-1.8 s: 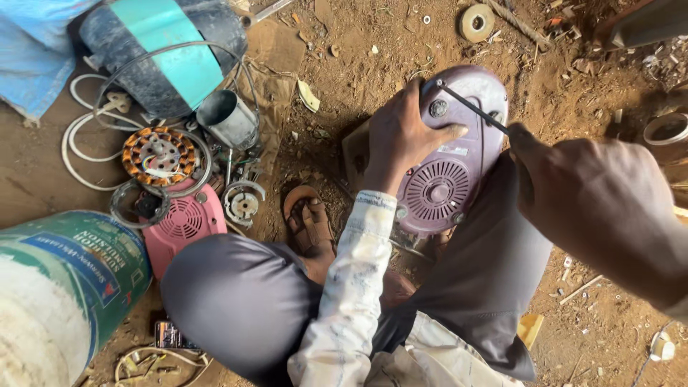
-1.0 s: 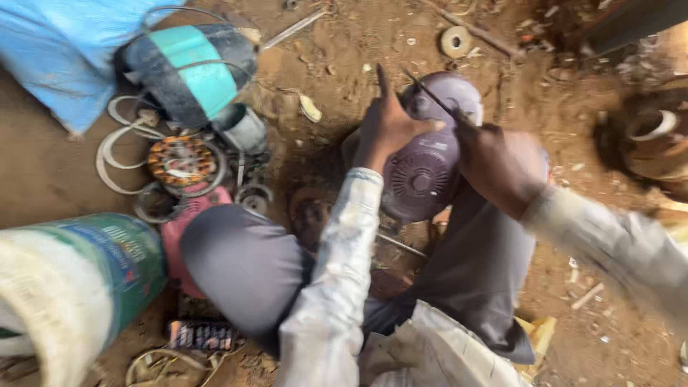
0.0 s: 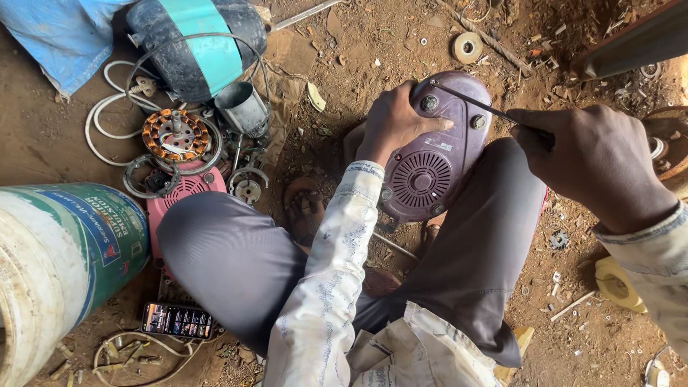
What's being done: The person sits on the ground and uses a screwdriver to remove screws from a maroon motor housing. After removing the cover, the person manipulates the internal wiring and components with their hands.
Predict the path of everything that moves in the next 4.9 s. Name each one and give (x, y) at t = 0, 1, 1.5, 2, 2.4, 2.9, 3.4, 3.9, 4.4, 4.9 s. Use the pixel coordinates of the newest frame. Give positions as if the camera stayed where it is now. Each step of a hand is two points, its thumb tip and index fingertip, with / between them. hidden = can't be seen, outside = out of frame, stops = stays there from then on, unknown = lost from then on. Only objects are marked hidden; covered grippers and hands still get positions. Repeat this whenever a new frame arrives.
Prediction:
black-handled screwdriver: (499, 113) hidden hidden hidden (464, 116) (466, 129) (487, 62) (414, 37) (403, 42) (481, 5)
maroon vented oval cover: (436, 147) (455, 127) (453, 123) (447, 126) (424, 142) (425, 140) (424, 143) stops
maroon motor housing with wiring: (431, 147) (451, 127) (449, 123) (442, 126) (419, 142) (421, 140) (420, 142) stops
left hand: (449, 127)/(418, 99) (466, 106)/(438, 78) (467, 91)/(436, 56) (449, 109)/(425, 70) (436, 123)/(412, 88) (436, 121)/(385, 59) (438, 123)/(394, 62) (436, 119)/(407, 76) (435, 117)/(412, 83) (434, 125)/(413, 87)

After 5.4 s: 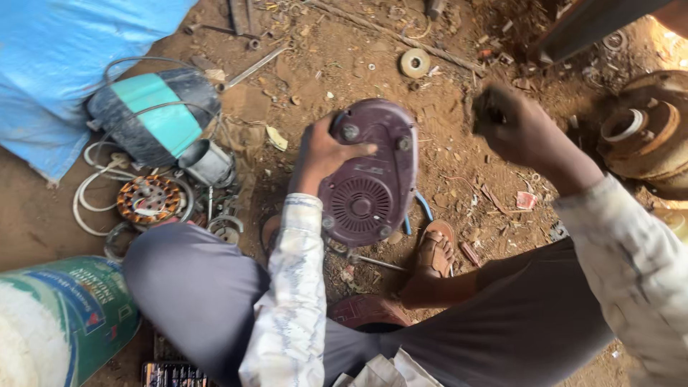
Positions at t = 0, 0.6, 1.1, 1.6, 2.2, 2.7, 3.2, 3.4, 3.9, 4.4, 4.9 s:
black-handled screwdriver: (492, 112) (477, 153) (436, 128) (465, 139) (496, 151) (496, 159) (489, 158) (490, 155) (474, 152) (454, 150) (461, 148)
left hand: (375, 150)/(357, 127) (372, 150)/(355, 124) (374, 150)/(356, 121) (383, 164)/(371, 129) (392, 150)/(375, 119) (390, 142)/(368, 111) (390, 143)/(368, 113) (390, 142)/(369, 114) (389, 142)/(369, 115) stops
right hand: (476, 125)/(478, 114) (497, 176)/(490, 157) (465, 150)/(474, 147) (459, 117)/(464, 108) (521, 161)/(529, 166) (517, 173)/(523, 177) (506, 169)/(522, 179) (504, 168)/(522, 177) (491, 168)/(517, 179) (489, 168)/(506, 177) (484, 167)/(504, 166)

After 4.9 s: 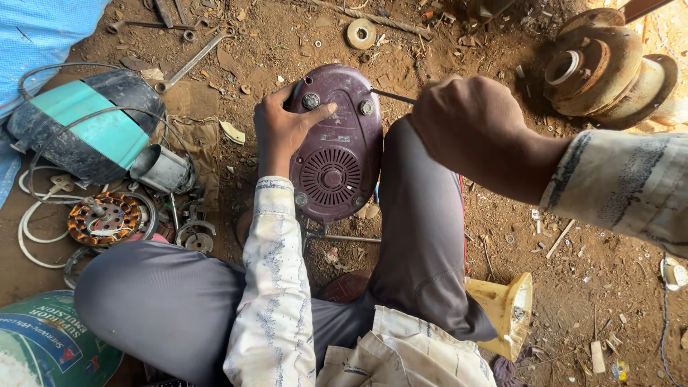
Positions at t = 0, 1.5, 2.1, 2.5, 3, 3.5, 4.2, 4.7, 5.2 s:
black-handled screwdriver: (406, 100) (395, 89) (424, 96) (432, 98) (436, 96) (426, 93) (420, 92) (426, 96) (429, 96)
maroon vented oval cover: (335, 143) (335, 141) (350, 143) (351, 142) (352, 143) (349, 142) stops
maroon motor housing with wiring: (331, 143) (331, 141) (343, 143) (345, 141) (347, 142) (344, 142) stops
left hand: (336, 107)/(313, 92) (334, 106)/(314, 92) (351, 114)/(328, 98) (350, 111)/(328, 89) (351, 114)/(329, 91) (351, 113)/(328, 94) stops
right hand: (432, 114)/(452, 109) (429, 106)/(443, 99) (455, 109)/(474, 101) (449, 109)/(477, 122) (452, 103)/(482, 116) (456, 103)/(467, 101) (453, 99)/(464, 91) (450, 103)/(470, 95) (459, 98)/(468, 89)

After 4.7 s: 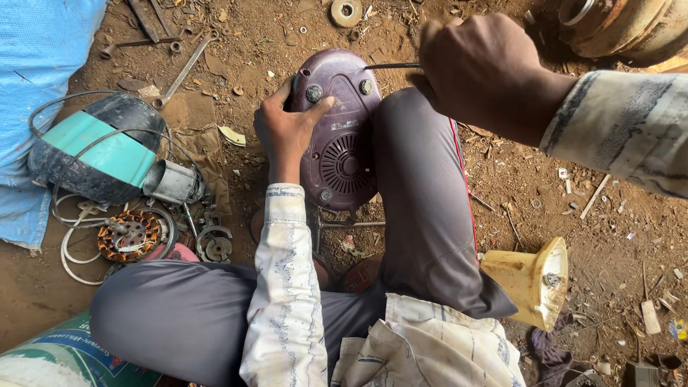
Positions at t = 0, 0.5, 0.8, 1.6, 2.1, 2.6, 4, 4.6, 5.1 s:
black-handled screwdriver: (409, 66) (411, 64) (411, 65) (387, 66) (410, 73) (408, 69) (397, 74) (402, 70) (407, 62)
right hand: (435, 67)/(456, 54) (443, 61)/(452, 48) (436, 69)/(462, 67) (420, 66)/(434, 59) (427, 88)/(433, 104) (426, 69)/(422, 104) (422, 78)/(432, 103) (425, 76)/(435, 73) (430, 65)/(466, 65)

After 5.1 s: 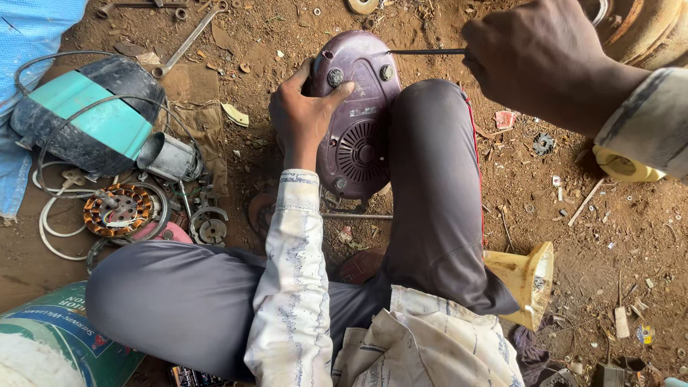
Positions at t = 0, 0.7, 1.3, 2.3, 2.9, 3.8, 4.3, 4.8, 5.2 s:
black-handled screwdriver: (449, 52) (452, 54) hidden (414, 69) stops
maroon vented oval cover: (357, 115) (356, 114) (354, 111) (347, 103) (339, 91) (348, 102) (367, 138) (365, 154) (361, 162)
maroon motor housing with wiring: (353, 115) (351, 114) (350, 111) (345, 105) (338, 94) (322, 99) (334, 120) (330, 140) (325, 140)
left hand: (355, 85)/(325, 64) (352, 85)/(325, 64) (343, 78)/(318, 61) (317, 112)/(296, 138) (323, 102)/(288, 115) (314, 79)/(309, 123) (292, 83)/(323, 119) (301, 90)/(299, 111) (285, 97)/(288, 91)
right hand: (467, 57)/(504, 62) (470, 59)/(506, 61) (492, 28)/(511, 4) (381, 122)/(399, 140) (386, 112)/(392, 125) (392, 80)/(381, 74) (322, 138)/(324, 97) (322, 143)/(332, 124) (323, 139)/(333, 133)

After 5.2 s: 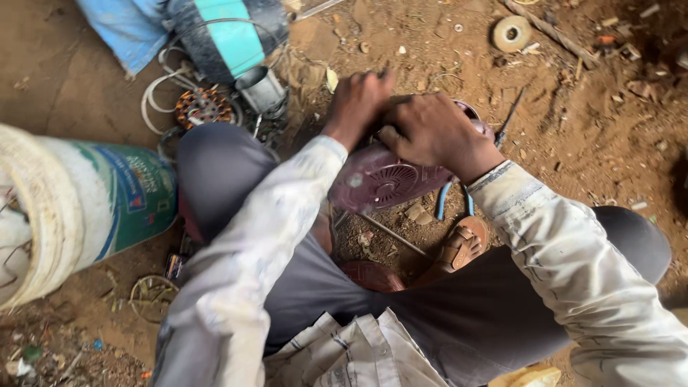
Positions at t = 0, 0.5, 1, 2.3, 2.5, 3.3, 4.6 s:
maroon vented oval cover: (406, 167) (391, 154) (415, 163) (434, 214) (440, 231) (470, 194) (439, 135)
maroon motor housing with wiring: (387, 134) (381, 97) (340, 91) (399, 106) (407, 110) (422, 101) (408, 93)
left hand: (374, 79)/(380, 75) (371, 55)/(334, 50) (323, 47)/(301, 54) (384, 59)/(364, 57) (392, 64)/(371, 62) (429, 128)/(423, 108) (375, 130)/(400, 114)
right hand: (385, 127)/(396, 129) (377, 150)/(397, 133) (421, 219)/(400, 200) (378, 226)/(392, 246) (390, 234)/(402, 251) (521, 134)/(500, 138) (425, 191)/(430, 93)

